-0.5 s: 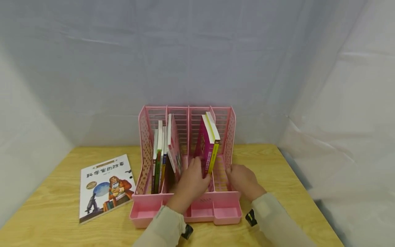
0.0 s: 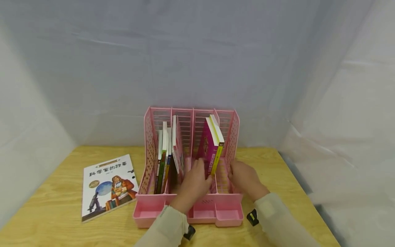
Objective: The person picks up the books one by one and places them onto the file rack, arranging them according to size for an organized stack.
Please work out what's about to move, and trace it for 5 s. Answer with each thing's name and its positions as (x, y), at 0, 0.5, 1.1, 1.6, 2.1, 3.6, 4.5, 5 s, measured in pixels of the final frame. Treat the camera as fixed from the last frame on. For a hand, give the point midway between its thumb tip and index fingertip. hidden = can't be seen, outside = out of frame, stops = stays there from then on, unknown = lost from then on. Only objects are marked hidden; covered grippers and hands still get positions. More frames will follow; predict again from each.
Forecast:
white book with a scientist illustration on the cover: (109, 187) (109, 187) (109, 187) (109, 187) (109, 186) (111, 162) (111, 165) hidden
left hand: (203, 165) (203, 166) (206, 174) (125, 168) (90, 194) (99, 168) (109, 176) unknown

